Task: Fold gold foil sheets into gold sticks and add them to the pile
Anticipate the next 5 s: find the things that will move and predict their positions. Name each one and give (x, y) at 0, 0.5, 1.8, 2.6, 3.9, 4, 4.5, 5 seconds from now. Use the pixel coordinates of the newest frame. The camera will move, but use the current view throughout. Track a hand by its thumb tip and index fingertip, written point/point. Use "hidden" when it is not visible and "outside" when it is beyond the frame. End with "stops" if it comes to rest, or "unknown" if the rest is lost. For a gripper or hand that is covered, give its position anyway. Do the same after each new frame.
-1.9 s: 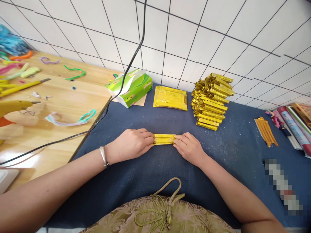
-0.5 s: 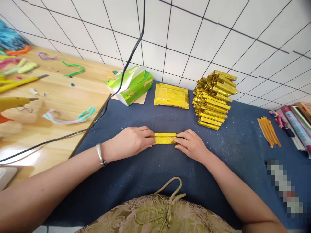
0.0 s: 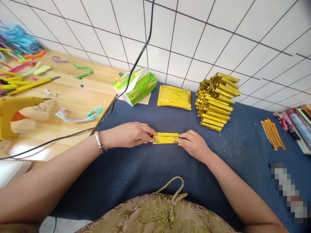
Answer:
left hand: (147, 141)/(155, 144) (155, 144)/(155, 144) (156, 135)/(156, 135) (155, 134)/(156, 136) (154, 140)/(155, 140) (155, 141)/(155, 141) (155, 133)/(156, 134) (157, 133)/(156, 133)
right hand: (181, 144)/(176, 141) (181, 143)/(177, 141) (181, 137)/(180, 139) (179, 136)/(178, 136) (179, 141)/(175, 140) (179, 142)/(175, 140) (178, 136)/(177, 138) (179, 134)/(178, 135)

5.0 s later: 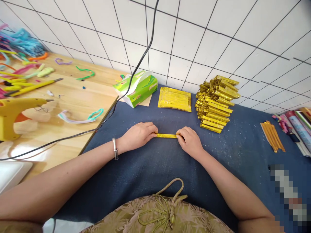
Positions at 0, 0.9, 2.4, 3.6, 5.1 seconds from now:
folded gold foil strip: (167, 136) (170, 138) (181, 131) stops
left hand: (157, 134)/(157, 134) (164, 141)/(165, 136) (177, 130)/(176, 130) (179, 128)/(175, 129) (177, 130)/(177, 130)
right hand: (179, 135)/(178, 136) (181, 140)/(179, 139) (185, 135)/(184, 132) (187, 133)/(184, 131) (187, 133)/(184, 132)

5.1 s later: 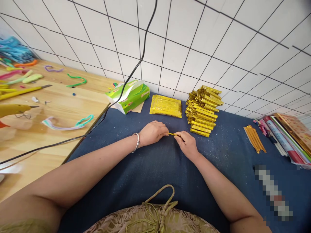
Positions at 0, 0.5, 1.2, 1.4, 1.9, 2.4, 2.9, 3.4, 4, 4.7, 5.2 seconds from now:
left hand: (168, 134)/(168, 135) (168, 134)/(168, 134) (166, 131)/(167, 131) (164, 130)/(166, 131) (170, 138)/(171, 138) (167, 134)/(169, 135) (164, 130)/(167, 130) (163, 128)/(162, 128) (161, 128)/(159, 128) (164, 131)/(160, 131) (165, 134)/(162, 134)

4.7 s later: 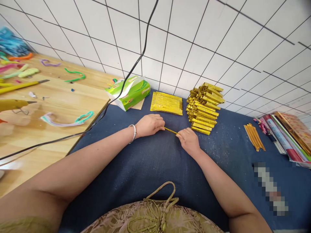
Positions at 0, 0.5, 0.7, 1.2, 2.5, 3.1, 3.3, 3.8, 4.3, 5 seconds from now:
left hand: (165, 129)/(161, 129) (167, 131)/(163, 131) (168, 133)/(165, 133) (169, 136)/(166, 137) (165, 125)/(167, 126) (162, 127)/(159, 126) (161, 128)/(157, 128) (161, 130)/(158, 130) (166, 131)/(162, 132) (170, 135)/(170, 135)
right hand: (178, 135)/(179, 137) (176, 136)/(177, 136) (173, 136)/(174, 133) (173, 137)/(173, 139) (180, 132)/(178, 130) (176, 137)/(180, 140) (175, 139)/(179, 142) stops

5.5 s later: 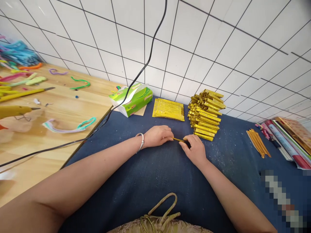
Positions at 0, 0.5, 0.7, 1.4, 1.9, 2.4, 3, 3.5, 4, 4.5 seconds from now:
folded gold foil strip: (178, 140) (174, 139) (174, 138) (175, 133) (173, 129) (170, 131) stops
left hand: (173, 139)/(172, 140) (172, 140)/(172, 141) (172, 139)/(171, 140) (170, 132)/(171, 132) (166, 125)/(166, 127) (162, 126)/(162, 127) (162, 127)/(160, 127) (163, 126)/(159, 127) (164, 129)/(162, 130) (164, 129)/(162, 131)
right hand: (182, 142)/(184, 141) (176, 142)/(175, 141) (176, 140)/(175, 141) (180, 136)/(177, 136) (181, 136)/(178, 135) (178, 138)/(178, 141) stops

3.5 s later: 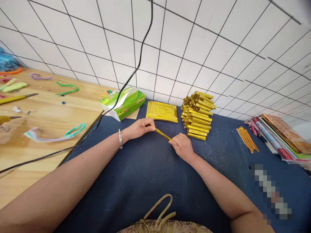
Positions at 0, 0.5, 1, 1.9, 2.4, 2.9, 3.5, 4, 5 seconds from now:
folded gold foil strip: (163, 134) (164, 135) (164, 135) (167, 140) (166, 139) (167, 136) (166, 131) stops
left hand: (156, 128)/(152, 130) (157, 132)/(155, 132) (157, 132)/(155, 133) (167, 140)/(164, 142) (166, 139)/(164, 141) (164, 135)/(162, 137) (159, 130)/(160, 129) (159, 130)/(156, 129) (158, 130)/(154, 131)
right hand: (170, 141)/(174, 145) (170, 141)/(172, 143) (170, 141)/(172, 144) (168, 142)/(167, 141) (168, 141)/(168, 140) (170, 139)/(169, 138) (175, 137)/(170, 132) (176, 135)/(174, 133) (175, 136)/(176, 138)

